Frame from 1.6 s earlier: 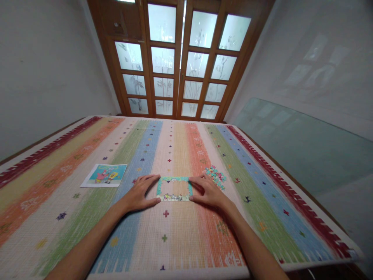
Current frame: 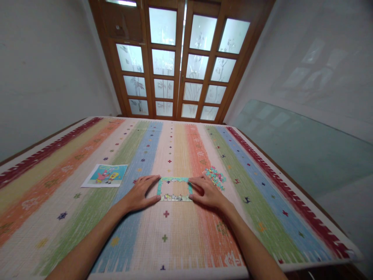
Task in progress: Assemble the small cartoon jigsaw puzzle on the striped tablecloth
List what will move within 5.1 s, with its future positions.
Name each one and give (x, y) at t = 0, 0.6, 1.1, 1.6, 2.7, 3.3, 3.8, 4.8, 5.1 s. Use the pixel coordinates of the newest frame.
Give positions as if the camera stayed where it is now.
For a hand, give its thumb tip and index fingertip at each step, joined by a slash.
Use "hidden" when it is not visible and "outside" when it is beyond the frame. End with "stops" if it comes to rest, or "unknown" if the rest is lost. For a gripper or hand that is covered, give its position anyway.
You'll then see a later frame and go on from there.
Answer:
left hand: (158, 197)/(161, 178) (159, 192)/(163, 180) (178, 213)/(187, 211) (180, 215)/(190, 214) (158, 183)/(162, 175) (159, 187)/(162, 177) (159, 187)/(161, 178) (163, 190)/(165, 178) (163, 190)/(165, 178)
right hand: (191, 196)/(187, 184) (186, 191)/(183, 184) (166, 210)/(161, 197) (168, 214)/(161, 203) (214, 184)/(213, 185) (215, 184)/(213, 183) (215, 185)/(213, 183) (213, 189)/(212, 190) (216, 186)/(212, 184)

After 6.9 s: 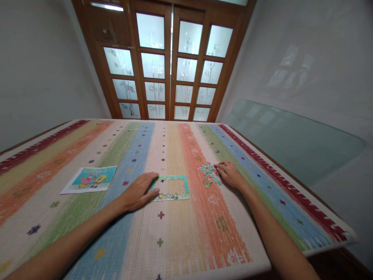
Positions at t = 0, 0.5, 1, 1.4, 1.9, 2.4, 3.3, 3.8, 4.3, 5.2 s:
right hand: (218, 168)/(213, 168) (212, 171)/(207, 168) (207, 171)/(204, 166) (210, 173)/(208, 167) (222, 173)/(220, 175) (219, 173)/(218, 174) (215, 173)/(210, 170) (217, 174)/(213, 177) (217, 174)/(214, 176) (212, 176)/(213, 177)

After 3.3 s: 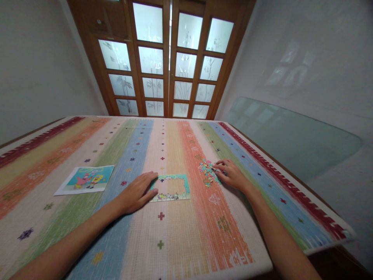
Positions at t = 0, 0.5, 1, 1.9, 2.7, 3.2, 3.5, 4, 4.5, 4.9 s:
right hand: (216, 172)/(211, 169) (218, 173)/(213, 175) (218, 173)/(214, 175) (213, 175)/(213, 176) (225, 171)/(224, 174) (225, 176)/(225, 177) (224, 179)/(226, 178) (226, 172)/(222, 172) (220, 169)/(214, 167) (220, 168)/(214, 166)

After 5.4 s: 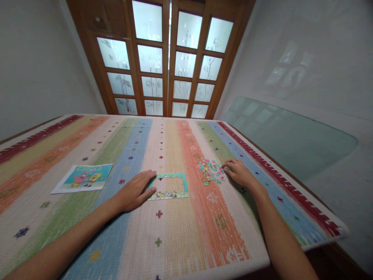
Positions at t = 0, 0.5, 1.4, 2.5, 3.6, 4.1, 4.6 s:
small jigsaw puzzle piece: hidden hidden hidden hidden (215, 174) (208, 175) (172, 179)
left hand: (154, 189)/(157, 176) (154, 189)/(158, 176) (154, 189)/(157, 176) (154, 188)/(156, 175) (154, 189)/(156, 175) (154, 189)/(157, 175) (155, 197)/(163, 182)
right hand: (224, 170)/(221, 169) (224, 171)/(224, 172) (210, 170)/(205, 167) (223, 166)/(216, 159) (216, 176)/(215, 177) (210, 175)/(211, 176) (174, 182)/(173, 183)

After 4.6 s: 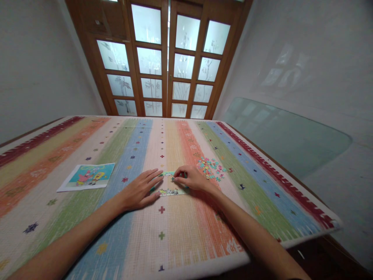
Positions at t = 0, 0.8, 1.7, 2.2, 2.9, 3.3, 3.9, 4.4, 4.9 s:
left hand: (158, 194)/(164, 180) (163, 183)/(169, 179) (165, 187)/(170, 180) stops
right hand: (176, 180)/(174, 181) (170, 181)/(170, 181) (170, 180)/(169, 179) (171, 180)/(169, 179) (175, 177)/(173, 175) (212, 156)/(208, 156) (216, 161)/(209, 160) (228, 172)/(223, 173) (232, 166)/(227, 166)

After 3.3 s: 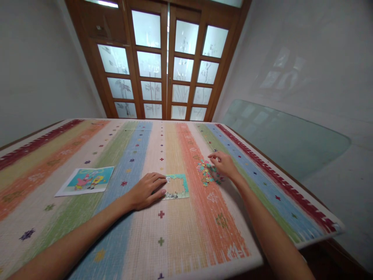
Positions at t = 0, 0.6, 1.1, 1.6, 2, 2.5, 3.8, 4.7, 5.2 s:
small jigsaw puzzle piece: hidden hidden hidden hidden hidden (223, 170) (198, 168) (168, 189) (167, 187)
right hand: (212, 159)/(208, 159) (216, 164)/(209, 163) (228, 175)/(224, 176) (232, 169)/(228, 169) (236, 171)/(231, 172) (225, 170)/(223, 171) (199, 170)/(200, 172) (171, 195)/(168, 192) (170, 198)/(166, 193)

